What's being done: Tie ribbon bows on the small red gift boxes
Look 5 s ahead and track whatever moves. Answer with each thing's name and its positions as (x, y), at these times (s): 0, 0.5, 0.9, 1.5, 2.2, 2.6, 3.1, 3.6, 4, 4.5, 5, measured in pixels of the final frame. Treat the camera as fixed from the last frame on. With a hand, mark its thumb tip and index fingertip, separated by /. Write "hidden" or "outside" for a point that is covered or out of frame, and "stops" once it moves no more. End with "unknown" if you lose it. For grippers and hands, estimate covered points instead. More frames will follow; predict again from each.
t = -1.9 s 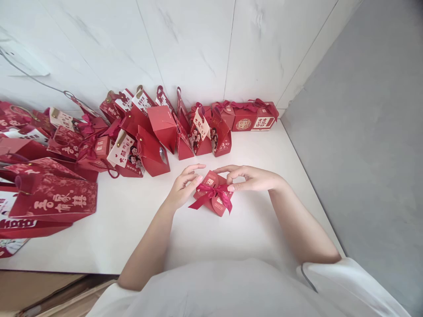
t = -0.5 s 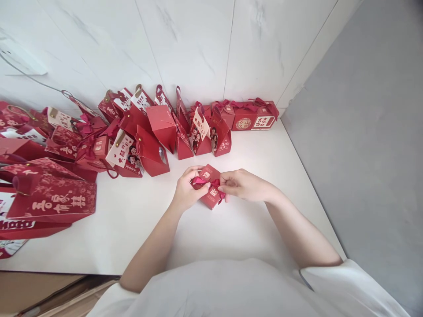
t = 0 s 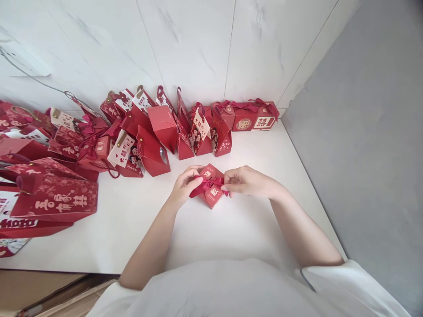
small red gift box with ribbon bow: (211, 186) (210, 185) (215, 193) (216, 192) (207, 192) (209, 187) (209, 187) (210, 194) (210, 170) (205, 166) (205, 166)
left hand: (203, 178)/(199, 184) (206, 177)/(198, 183) (215, 187)/(201, 190) (208, 179)/(206, 187) (204, 175)/(206, 178) (204, 175)/(198, 175) (210, 188)/(205, 168) (208, 200)/(204, 161) (209, 192)/(191, 153) (207, 185)/(196, 158) (197, 175)/(194, 159)
right hand: (225, 189)/(231, 192) (223, 183)/(223, 184) (216, 177)/(220, 186) (221, 164)/(218, 169) (209, 194)/(206, 198) (224, 200)/(219, 206) (223, 194)/(214, 167) (225, 209)/(207, 166) (220, 184)/(217, 147) unknown

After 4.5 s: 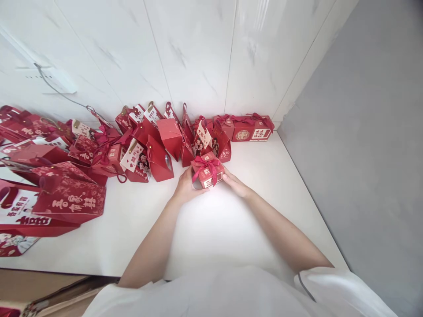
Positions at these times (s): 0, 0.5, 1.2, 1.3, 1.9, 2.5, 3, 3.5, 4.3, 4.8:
left hand: (208, 189)/(199, 164) (199, 179)/(198, 165) (197, 176)/(198, 166) (198, 177)/(198, 165) (197, 177)/(198, 164) (197, 177)/(198, 164) (191, 172)/(203, 173) (203, 186)/(199, 165) (194, 177)/(198, 166) (195, 176)/(198, 166)

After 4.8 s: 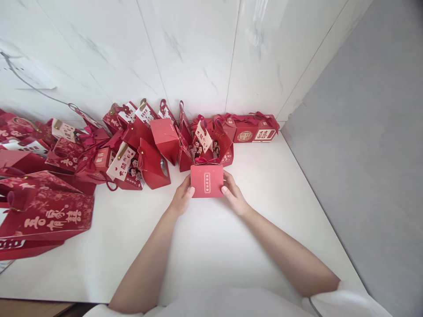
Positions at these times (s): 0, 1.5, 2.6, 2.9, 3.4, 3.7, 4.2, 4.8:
small red gift box with ribbon bow: (207, 180) (210, 180) (212, 186) (212, 186) (212, 185) (212, 185) (194, 175) (198, 175)
left hand: (194, 186)/(198, 172) (207, 198)/(196, 171) (199, 190)/(199, 173) (199, 190)/(199, 173) (199, 190)/(199, 173) (200, 190)/(199, 174) (169, 181)/(197, 173) (178, 175)/(205, 180)
right hand: (223, 186)/(219, 170) (223, 186)/(227, 174) (222, 187)/(221, 170) (223, 186)/(221, 170) (223, 186)/(221, 169) (224, 187)/(222, 168) (224, 187)/(221, 169) (222, 187)/(217, 173)

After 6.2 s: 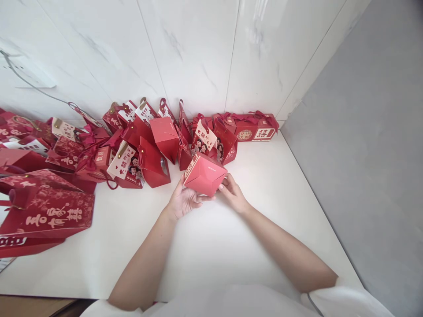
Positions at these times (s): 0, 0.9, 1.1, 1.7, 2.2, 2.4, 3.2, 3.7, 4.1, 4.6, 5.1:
small red gift box with ribbon bow: (205, 175) (201, 171) (207, 172) (199, 178) (197, 185) (197, 187) stops
left hand: (185, 174)/(209, 178) (203, 194)/(186, 164) (205, 194)/(188, 164) (191, 184)/(185, 169) (183, 179)/(187, 165) (193, 184)/(190, 173) (193, 183)/(193, 181) (194, 183)/(194, 182) (195, 184)/(195, 183) (194, 183)/(194, 182) (198, 185)/(195, 184)
right hand: (219, 185)/(217, 173) (227, 179)/(221, 168) (226, 180)/(220, 169) (220, 183)/(215, 176) (222, 182)/(220, 175) (219, 184)/(216, 179) (210, 198)/(212, 200) (205, 219)/(207, 218) (206, 225)/(206, 224) (203, 229)/(202, 228) (205, 229)/(202, 232)

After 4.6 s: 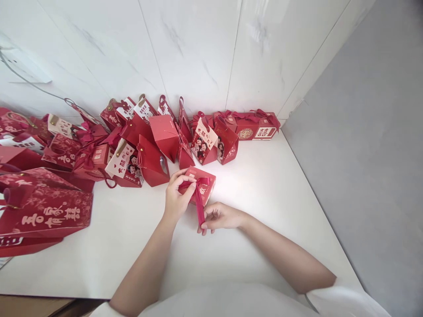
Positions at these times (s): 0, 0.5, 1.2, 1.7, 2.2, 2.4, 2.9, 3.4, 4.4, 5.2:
small red gift box with ribbon bow: (200, 187) (200, 187) (198, 190) (198, 190) (201, 185) (201, 183) (201, 177) (207, 182) (206, 189) (199, 196)
left hand: (194, 183)/(194, 182) (198, 184)/(195, 183) (187, 202)/(186, 210) (192, 207)/(193, 210) (192, 203)/(193, 198) (193, 206)/(188, 177) (199, 193)/(185, 165) (204, 202)/(195, 175) (189, 188)/(193, 191) (185, 181)/(187, 187)
right hand: (203, 229)/(202, 228) (205, 229)/(202, 232) (206, 221)/(210, 231) (205, 221)/(207, 230) (206, 211)/(213, 221) (219, 191)/(222, 194) (222, 187)/(222, 174) (220, 189)/(223, 172) (206, 220)/(227, 169) (203, 220)/(219, 173)

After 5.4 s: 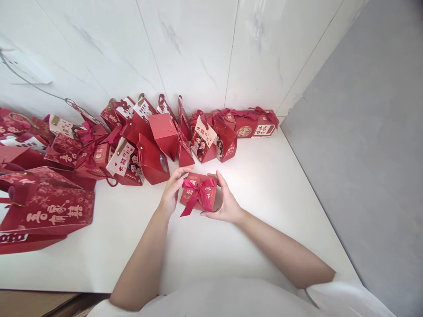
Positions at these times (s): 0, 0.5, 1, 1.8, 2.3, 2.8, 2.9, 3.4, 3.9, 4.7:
left hand: (182, 179)/(191, 173) (198, 181)/(194, 169) (203, 187)/(196, 168) (192, 183)/(192, 182) (196, 184)/(193, 183) (194, 184)/(194, 183) (196, 185)/(194, 185) (195, 189)/(194, 181) (184, 182)/(187, 170) (174, 176)/(171, 178)

